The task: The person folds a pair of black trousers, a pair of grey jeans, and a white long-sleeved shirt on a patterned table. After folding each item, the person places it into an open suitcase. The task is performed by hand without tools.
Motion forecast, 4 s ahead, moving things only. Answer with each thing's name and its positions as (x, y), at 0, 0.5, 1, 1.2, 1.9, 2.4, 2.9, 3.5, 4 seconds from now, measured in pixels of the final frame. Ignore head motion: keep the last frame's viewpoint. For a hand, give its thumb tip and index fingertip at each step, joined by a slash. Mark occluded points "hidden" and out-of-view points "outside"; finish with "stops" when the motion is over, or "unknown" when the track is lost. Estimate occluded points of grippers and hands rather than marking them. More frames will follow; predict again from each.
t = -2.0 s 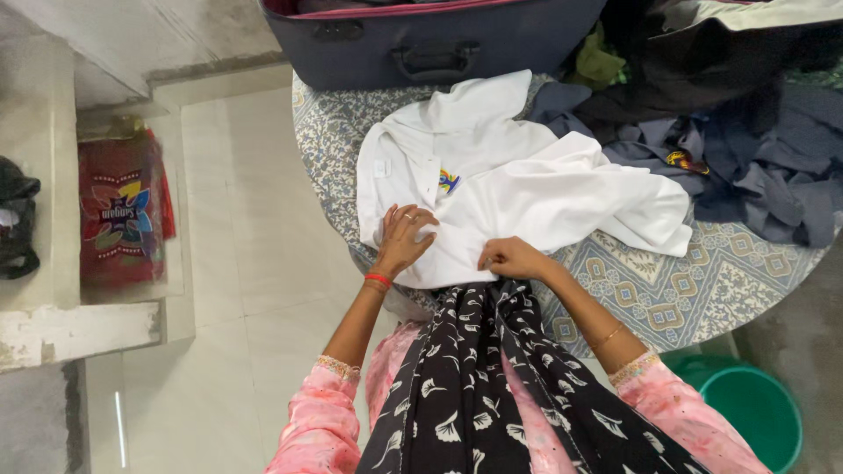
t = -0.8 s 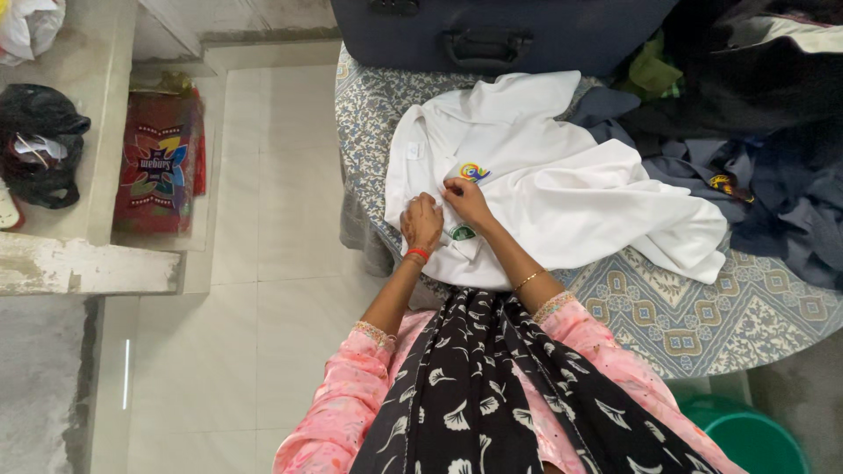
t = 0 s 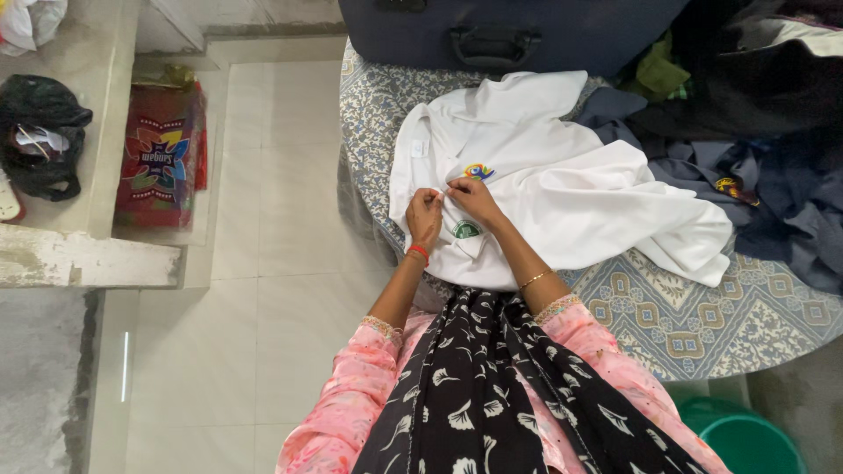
white polo shirt: (543, 187) (541, 187) (539, 186) (540, 185) (539, 186) (541, 187) (549, 195) (557, 199) (556, 199)
left hand: (440, 195)/(435, 196) (440, 198)/(438, 199) (446, 191)/(437, 192) (442, 191)/(436, 189) (438, 194)/(432, 188) (438, 192)/(422, 188) (427, 221)/(405, 205) (425, 196)/(419, 194) (426, 195)/(425, 195)
right hand: (449, 191)/(447, 189) (448, 198)/(448, 196) (448, 198)/(451, 196) (446, 197)/(451, 189) (447, 201)/(451, 189) (446, 187)/(447, 187) (447, 174)/(451, 179) (435, 187)/(434, 191) (443, 185)/(435, 190)

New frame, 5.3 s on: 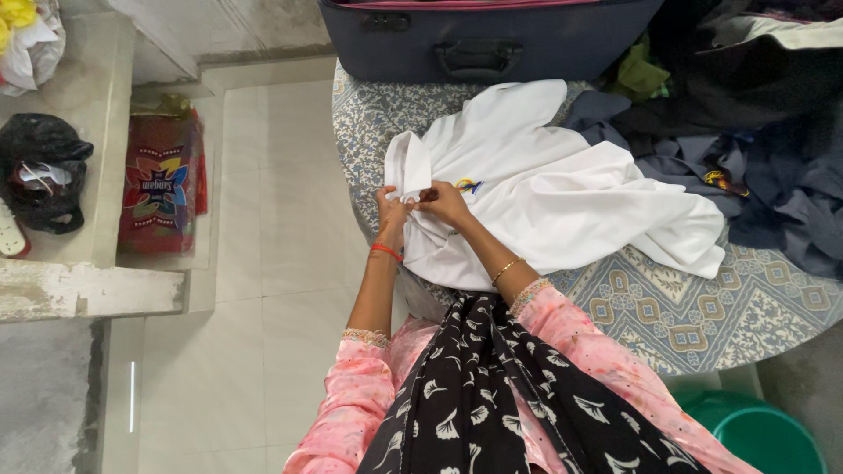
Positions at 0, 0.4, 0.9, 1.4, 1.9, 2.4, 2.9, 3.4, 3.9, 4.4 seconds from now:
white polo shirt: (540, 192) (537, 189) (526, 181) (550, 176) (548, 209) (542, 197) (514, 306) (549, 202) (562, 194) (564, 180)
left hand: (412, 201)/(395, 189) (407, 193)/(390, 183) (418, 157)/(392, 130) (486, 236)/(498, 211) (467, 244)/(481, 193) (451, 194)/(456, 174) (429, 259)/(432, 241) (452, 65)/(461, 46) (490, 224)/(499, 194) (462, 208)/(483, 194)
right hand: (415, 206)/(422, 201) (422, 199)/(422, 195) (530, 236)/(545, 193) (554, 253)/(557, 230) (602, 289)/(604, 259) (617, 247)/(613, 204) (648, 347)/(629, 334) (714, 164)/(732, 155) (625, 265)/(628, 244) (656, 297)/(654, 259)

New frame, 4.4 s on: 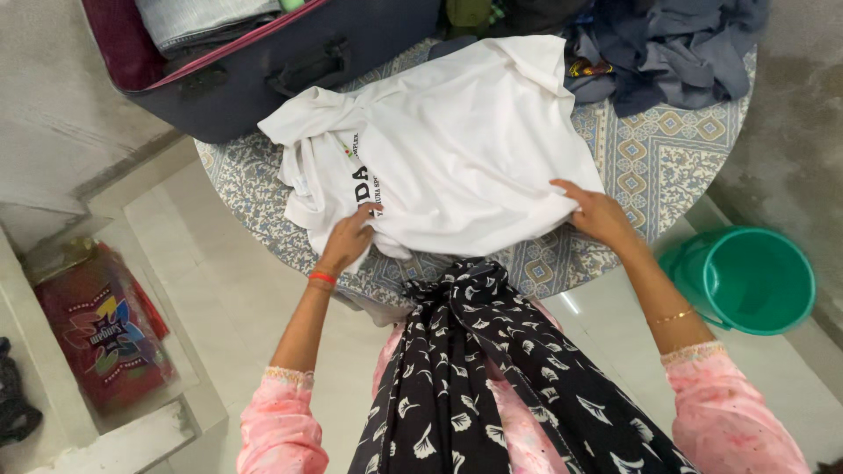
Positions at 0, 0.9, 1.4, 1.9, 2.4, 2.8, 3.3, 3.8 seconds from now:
white polo shirt: (441, 155) (451, 147) (481, 179) (453, 168) (434, 160) (431, 165) (436, 168) (436, 175)
left hand: (368, 229)/(378, 207) (363, 221)/(360, 214) (385, 306)/(369, 319) (339, 262)/(318, 238) (464, 245)/(456, 214) (461, 244)/(452, 210) (416, 262)/(442, 239) (508, 217)/(500, 182)
right hand: (574, 214)/(555, 181) (598, 179)/(590, 174) (643, 229)/(642, 231) (607, 185)/(598, 181) (576, 212)/(586, 200) (563, 221)/(575, 207) (622, 200)/(624, 195) (578, 182)/(599, 176)

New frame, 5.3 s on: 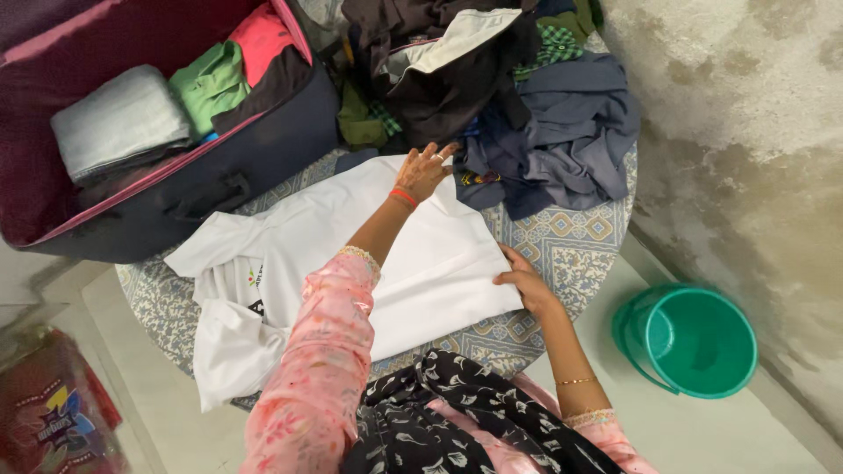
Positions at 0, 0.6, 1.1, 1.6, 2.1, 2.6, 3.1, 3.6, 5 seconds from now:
white polo shirt: (375, 270) (387, 254) (364, 245) (355, 254) (351, 244) (338, 269) (324, 275) (324, 275) (299, 290)
left hand: (446, 173)/(451, 171) (432, 114)/(432, 100) (446, 138)/(437, 106) (465, 191)/(464, 156) (381, 299)/(361, 272) (269, 340)/(238, 326) (204, 387)/(193, 395) (176, 373)/(172, 370) (187, 384)/(165, 390)
right hand: (495, 283)/(492, 245) (501, 278)/(507, 235) (512, 261)/(515, 232) (463, 268)/(473, 235) (463, 265)/(474, 234) (414, 281)/(417, 253) (220, 344)/(216, 311) (274, 324)/(256, 325) (213, 320)/(197, 282)

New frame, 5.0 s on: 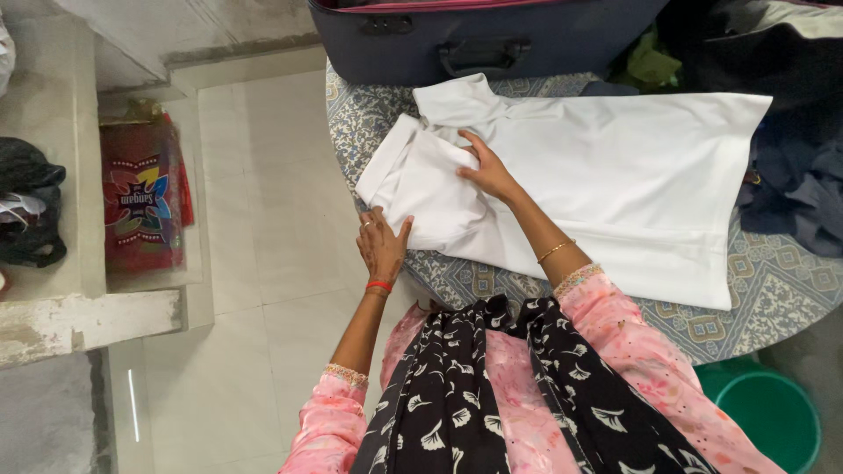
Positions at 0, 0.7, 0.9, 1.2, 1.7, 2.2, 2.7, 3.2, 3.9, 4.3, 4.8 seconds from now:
white polo shirt: (560, 191) (564, 187) (566, 189) (563, 187) (567, 187) (569, 187) (570, 193) (571, 183) (574, 187) (573, 182) (578, 193)
left hand: (410, 217)/(384, 211) (386, 209)/(378, 192) (419, 189)/(415, 172) (433, 178)/(427, 157) (426, 160)/(416, 149) (414, 154)/(411, 146) (418, 175)/(415, 159) (404, 200)/(414, 193) (460, 172)/(458, 149) (546, 125)/(557, 85) (517, 103)/(524, 96)
right hand: (457, 174)/(458, 133) (487, 224)/(493, 193) (488, 205)/(489, 195) (481, 200)/(489, 200) (485, 191)/(488, 190) (493, 176)/(493, 181) (477, 193)/(481, 185) (489, 222)/(477, 209) (562, 181)/(562, 164) (714, 126)/(724, 90) (738, 125)/(741, 117)

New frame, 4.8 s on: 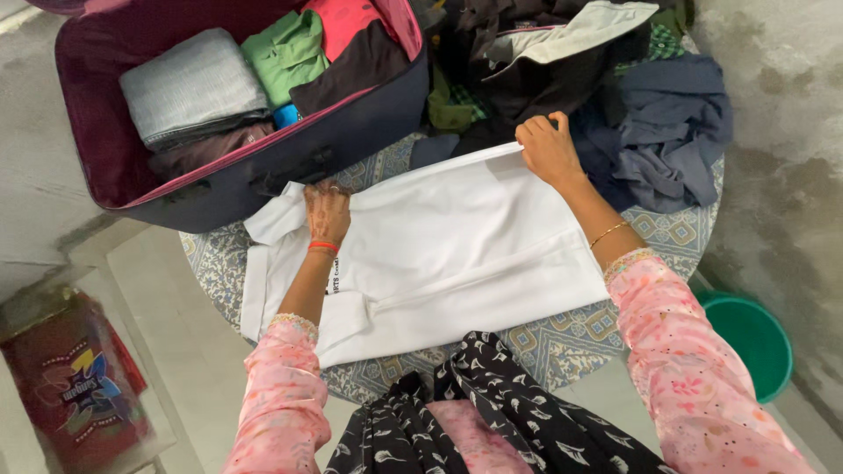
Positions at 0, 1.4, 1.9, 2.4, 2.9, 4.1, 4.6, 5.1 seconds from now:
white polo shirt: (432, 257) (419, 278) (415, 276) (415, 287) (425, 286) stops
left hand: (344, 201)/(347, 193) (422, 257)/(394, 228) (395, 263)/(380, 240) (251, 312)/(243, 313) (269, 291)/(297, 291) (258, 244)/(252, 239) (264, 249)/(241, 236) (349, 267)/(337, 240)
right hand: (525, 148)/(521, 142) (489, 227)/(505, 192) (494, 216)/(513, 185) (308, 328)/(304, 295) (354, 358)/(341, 366) (372, 247)/(369, 226) (403, 243)/(406, 220) (506, 219)/(537, 198)

